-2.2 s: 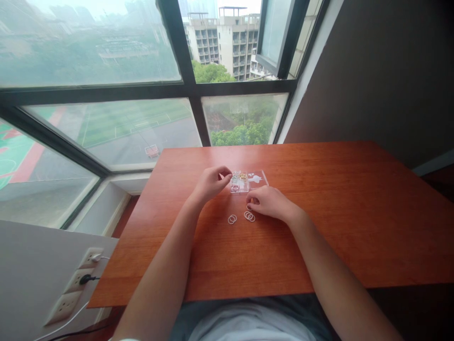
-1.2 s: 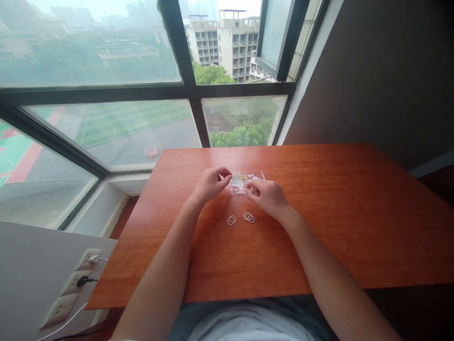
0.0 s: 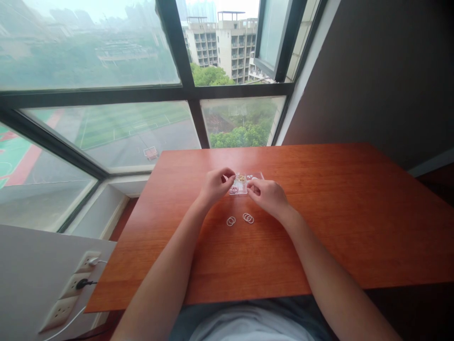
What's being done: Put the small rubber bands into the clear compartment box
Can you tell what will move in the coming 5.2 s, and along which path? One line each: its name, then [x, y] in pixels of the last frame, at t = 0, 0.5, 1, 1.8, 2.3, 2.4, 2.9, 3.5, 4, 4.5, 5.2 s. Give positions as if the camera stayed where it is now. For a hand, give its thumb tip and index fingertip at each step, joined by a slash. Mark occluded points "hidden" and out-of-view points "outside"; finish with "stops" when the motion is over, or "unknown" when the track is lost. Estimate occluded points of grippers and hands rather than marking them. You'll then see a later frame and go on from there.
small white rubber band: [250, 220] [250, 220] [246, 210] [247, 186] [246, 184] [246, 183] hidden hidden hidden hidden hidden
small white rubber band: [248, 218] [248, 218] [243, 208] [245, 209] [245, 209] [245, 209] [245, 209] [245, 209] [245, 210] [247, 187] [246, 183]
small white rubber band: [245, 216] [245, 216] [241, 206] stops
left hand: [234, 178]/[235, 179] [236, 180]/[238, 180] [236, 180]/[238, 180] [238, 181]/[239, 181] [244, 186]/[245, 187] [241, 185]/[242, 185] [238, 182]/[239, 181] [236, 181]/[238, 180] [236, 180]/[238, 180] [236, 181]/[238, 181] [246, 184]/[246, 186]
right hand: [250, 190]/[248, 190] [250, 211]/[247, 209] [244, 207]/[247, 208] [250, 187]/[250, 187] [251, 186]/[250, 186] [251, 186]/[250, 186] [250, 191]/[249, 192] [245, 203]/[243, 204] [245, 208]/[248, 210] [250, 189]/[248, 188] [251, 186]/[251, 185]

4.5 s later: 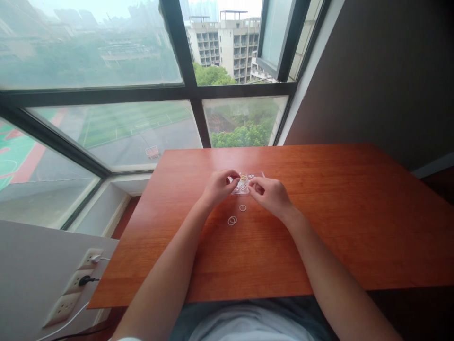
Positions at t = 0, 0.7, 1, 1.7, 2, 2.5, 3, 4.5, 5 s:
small white rubber band: [243, 207] [243, 207] [243, 207] [243, 207] [243, 207] [243, 207] [243, 207] [242, 196] [247, 183]
left hand: [238, 180]/[240, 180] [248, 183]/[247, 185] [242, 177]/[241, 179] [234, 178]/[235, 178] [236, 189]/[235, 190] [233, 192]/[233, 193] [236, 184]/[238, 184] [235, 180]/[237, 179] [244, 183]/[244, 185]
right hand: [251, 189]/[250, 188] [253, 185]/[252, 185] [251, 190]/[251, 191] [252, 193]/[250, 194] [252, 194]/[249, 194] [251, 194]/[249, 194] [251, 196]/[249, 197] [246, 197]/[245, 198] [252, 187]/[250, 186]

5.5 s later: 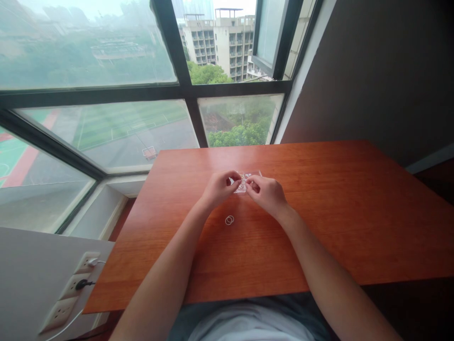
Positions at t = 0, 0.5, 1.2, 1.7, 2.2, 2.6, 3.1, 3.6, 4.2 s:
small white rubber band: [231, 219] [231, 219] [231, 218] [240, 207] [245, 180] [245, 178] [243, 180] hidden hidden
small white rubber band: [228, 222] [228, 222] [228, 222] [239, 209] stops
right hand: [248, 186]/[247, 186] [244, 203]/[244, 204] [231, 220]/[230, 216] [240, 207]/[241, 207] [248, 184]/[248, 183] [250, 182]/[250, 181] [248, 184]/[248, 183] [245, 199]/[245, 199] [246, 201]/[244, 203]

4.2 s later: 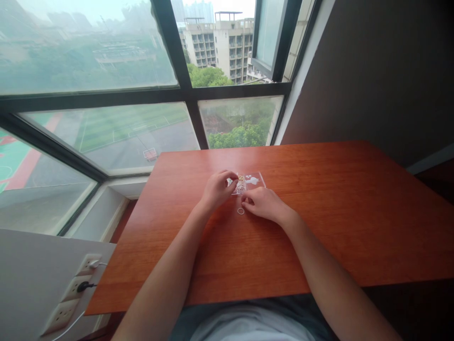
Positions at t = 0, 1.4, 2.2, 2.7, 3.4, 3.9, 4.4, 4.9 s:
small white rubber band: [240, 210] [247, 180] [246, 183] hidden hidden hidden hidden hidden
left hand: [235, 182]/[238, 182] [244, 181]/[244, 183] [241, 185]/[242, 184] [236, 182]/[230, 172] [237, 196]/[231, 177] [239, 194]/[237, 176] stops
right hand: [246, 203]/[244, 204] [254, 180]/[252, 181] [254, 181]/[253, 181] [266, 178]/[263, 177] [261, 183]/[260, 180] [240, 193]/[236, 186] [243, 193]/[241, 181] [245, 192]/[243, 179]

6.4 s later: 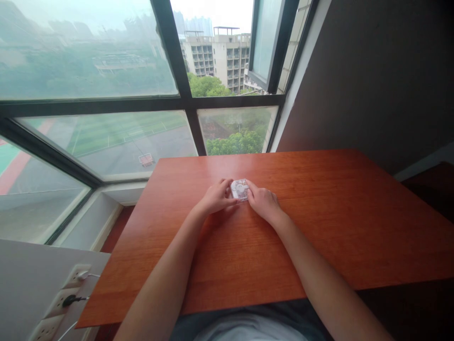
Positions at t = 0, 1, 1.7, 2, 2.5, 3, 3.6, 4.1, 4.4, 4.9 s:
clear plastic compartment box: [240, 189] [241, 189] [244, 187] [251, 185] [282, 177] stops
left hand: [239, 202]/[236, 184] [240, 203]/[234, 188] [242, 200]/[240, 179] [244, 198]/[245, 181] [242, 196]/[245, 186] [244, 201]/[247, 183] [241, 204]/[248, 197] stops
right hand: [249, 192]/[247, 181] [252, 190]/[248, 186] [247, 191]/[253, 178] [247, 193]/[255, 176] [276, 180]/[287, 180] [249, 189]/[246, 191] [237, 198]/[238, 206] stops

